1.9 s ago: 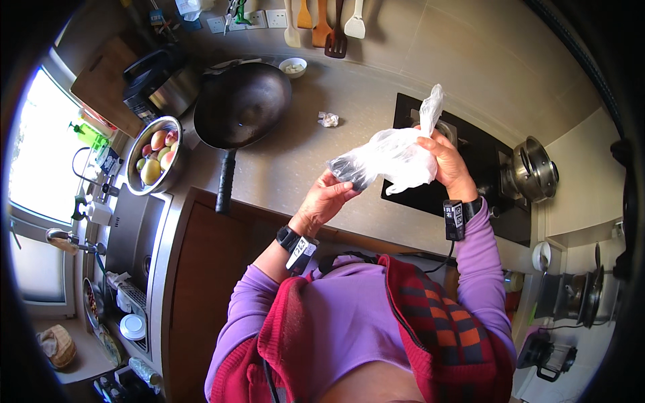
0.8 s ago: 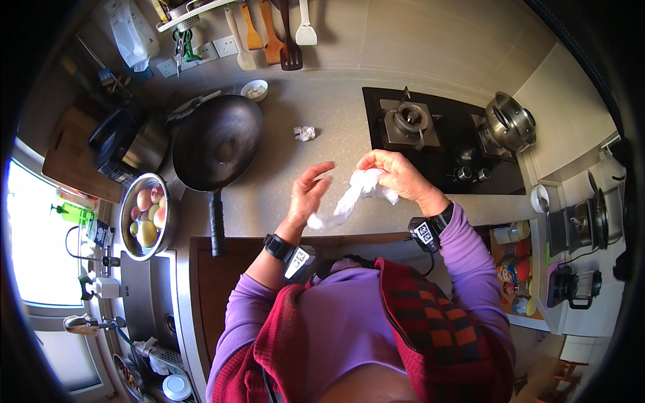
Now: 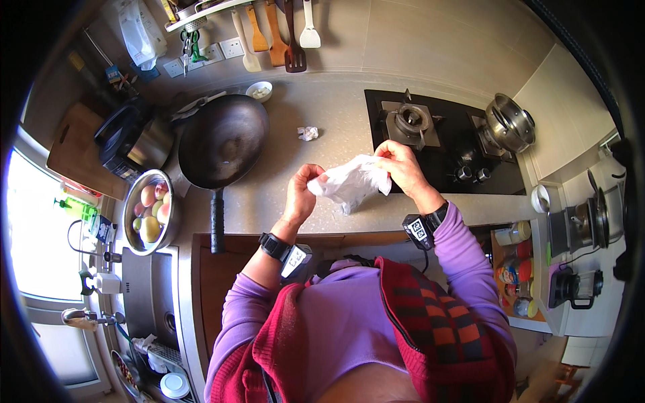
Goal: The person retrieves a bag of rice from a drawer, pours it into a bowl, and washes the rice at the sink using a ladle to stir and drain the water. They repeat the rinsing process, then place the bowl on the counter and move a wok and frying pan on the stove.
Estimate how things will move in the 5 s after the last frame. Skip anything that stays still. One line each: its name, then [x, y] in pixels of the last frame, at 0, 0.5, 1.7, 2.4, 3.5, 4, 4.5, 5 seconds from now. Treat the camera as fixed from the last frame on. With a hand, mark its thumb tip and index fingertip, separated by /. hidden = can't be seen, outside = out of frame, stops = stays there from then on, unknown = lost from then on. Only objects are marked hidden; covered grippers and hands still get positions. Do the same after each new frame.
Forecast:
white plastic bag with dark grains: [352, 181] [341, 190] [317, 148] [313, 136] [317, 167] [338, 181] [345, 199] [345, 199]
left hand: [328, 177]/[325, 173] [337, 177]/[343, 171] [286, 146]/[280, 135] [272, 159]/[263, 124] [277, 185]/[265, 157] [302, 183]/[297, 166] [275, 168]/[272, 145] [311, 154]/[290, 136]
right hand: [376, 160]/[376, 159] [356, 174]/[354, 163] [362, 125]/[353, 121] [367, 111]/[352, 111] [350, 147]/[354, 140] [356, 169]/[368, 145] [504, 181]/[497, 180] [592, 183]/[579, 179]

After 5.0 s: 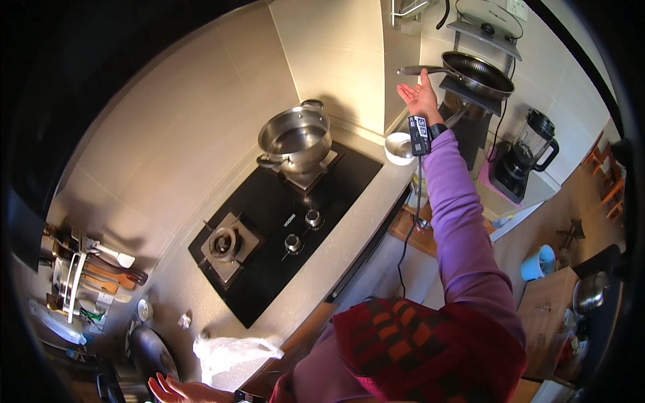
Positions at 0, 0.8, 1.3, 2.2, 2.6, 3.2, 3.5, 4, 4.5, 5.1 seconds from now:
white plastic bag with dark grains: [230, 359] [230, 359] [230, 359] [230, 359] [230, 359] [230, 359] [230, 359] [230, 359] [205, 346] [219, 340]
steel frying pan: [476, 76] [463, 76] [283, 167] [188, 247] [203, 240] [205, 238] stops
left hand: [161, 381]/[147, 381] [190, 354]/[175, 348] [223, 365]/[212, 357] [227, 392]/[218, 387] [231, 390]/[223, 387] unknown
right hand: [423, 71]/[412, 83] [436, 105]/[441, 113] [372, 320]/[369, 305] [287, 308]/[282, 301] [271, 277]/[266, 275] [270, 275]/[265, 274] [268, 270]/[266, 272] [246, 324]/[242, 322] [205, 330]/[206, 321] [208, 308]/[210, 310]

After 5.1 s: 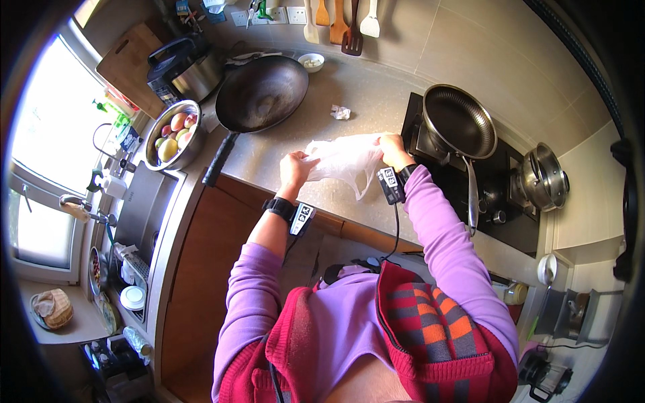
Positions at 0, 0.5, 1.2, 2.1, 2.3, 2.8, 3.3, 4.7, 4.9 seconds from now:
white plastic bag with dark grains: [345, 159] [332, 138] [336, 153] stops
clear plastic jar: [487, 371] [487, 371] [487, 371] [487, 371] [487, 371] [487, 371] [487, 371] [431, 381] [417, 385]
yellow jar lid: [492, 378] [492, 378] [492, 378] [492, 378] [492, 378] [492, 378] [492, 378] [457, 389] [445, 394]
white plastic bag with black grains: hidden hidden hidden hidden hidden hidden hidden [434, 385] [421, 392]
left hand: [315, 160]/[306, 157] [296, 126]/[294, 122] [282, 163]/[276, 155] [387, 299]/[390, 292] [379, 316]/[380, 314] [356, 352]/[354, 354] [384, 376]/[384, 376] [406, 371]/[422, 367] [386, 380]/[406, 370]
right hand: [377, 137]/[373, 139] [354, 119]/[356, 114] [383, 229]/[386, 225] [437, 364]/[436, 365] [439, 377]/[436, 379] [444, 386]/[442, 390] [475, 382]/[481, 383] outside/[465, 376] outside/[454, 382]

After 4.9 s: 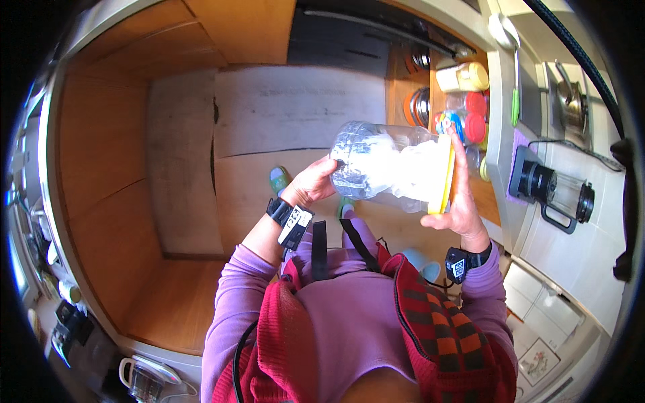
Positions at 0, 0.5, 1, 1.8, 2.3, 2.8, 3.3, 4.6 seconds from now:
clear plastic jar: [389, 166] [351, 126] [165, 99] outside hidden hidden hidden [68, 84]
yellow jar lid: [444, 176] [427, 125] [198, 53] outside hidden hidden hidden outside
white plastic bag with black grains: [401, 169] [366, 126] [187, 98] [142, 8] [97, 21] [97, 15] hidden [90, 98]
left hand: [329, 161]/[359, 149] [271, 132]/[309, 107] [142, 121]/[188, 83] [97, 56]/[132, 28] [72, 55]/[105, 30] [73, 50]/[102, 27] unknown
right hand: [421, 215]/[454, 133] [411, 154]/[432, 79] [245, 132]/[156, 59] outside unknown

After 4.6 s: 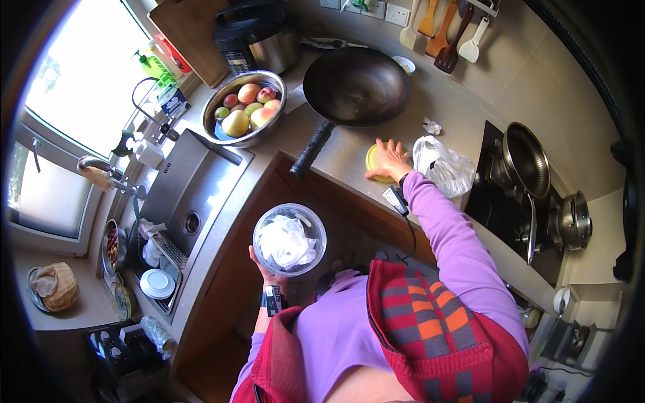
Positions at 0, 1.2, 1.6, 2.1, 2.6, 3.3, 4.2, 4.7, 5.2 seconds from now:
black wok: [356, 87] [424, 111] [566, 255] [556, 345] [551, 359] [561, 351] [562, 340] stops
clear plastic jar: [289, 241] [282, 215] [385, 215] [458, 261] [474, 266] [508, 289] [514, 296] [490, 296] [483, 300]
white plastic bag with black grains: [286, 242] [274, 210] [370, 199] [444, 245] [462, 253] [495, 276] [501, 286] [482, 290] [475, 295]
left hand: [250, 250]/[273, 235] [256, 219]/[295, 205] [344, 204]/[389, 201] [426, 243]/[454, 244] [447, 248]/[469, 256] [485, 277]/[499, 276] [497, 286]/[506, 284] [473, 285]/[484, 283] [460, 280]/[478, 277]
right hand: [366, 176]/[378, 138] [434, 240]/[426, 236] [505, 378]/[504, 361] [503, 398]/[505, 388] [518, 387]/[517, 382] [540, 375]/[538, 372] [541, 360]/[541, 357] [539, 363]/[539, 359] [542, 368]/[535, 369]

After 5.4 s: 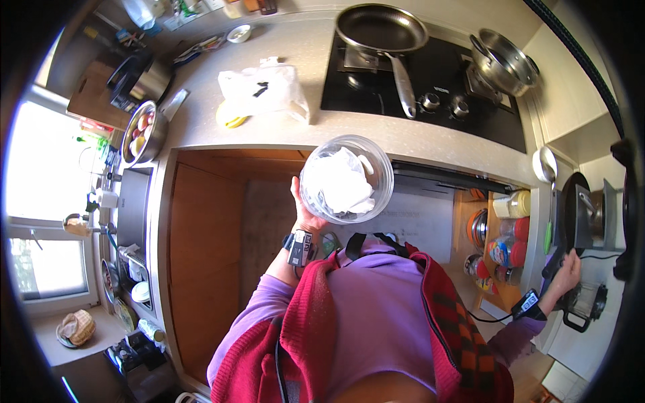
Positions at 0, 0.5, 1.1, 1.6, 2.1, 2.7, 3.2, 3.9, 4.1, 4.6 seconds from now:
clear plastic jar: [346, 180] [234, 190] [199, 148] [184, 109] [160, 109] [160, 109] [160, 109] hidden hidden hidden
white plastic bag with black grains: [342, 181] [245, 186] [196, 145] [187, 106] [167, 106] [166, 99] [164, 102] [163, 110] [161, 110] [173, 114]
left hand: [289, 178]/[327, 164] [212, 195]/[243, 175] [174, 164]/[198, 145] [178, 129]/[188, 128] [166, 104]/[165, 99] [155, 118]/[155, 114] [165, 95]/[160, 91] [151, 106]/[155, 98] [149, 108]/[150, 99] [153, 115]/[151, 109]
right hand: [571, 249]/[569, 252] [247, 198]/[236, 153] [194, 124]/[193, 119] [193, 91]/[195, 88] [155, 95]/[153, 96] [178, 72]/[178, 71] [154, 82]/[150, 81] [189, 109]/[184, 96] [188, 107]/[185, 95] [262, 89]/[259, 52]

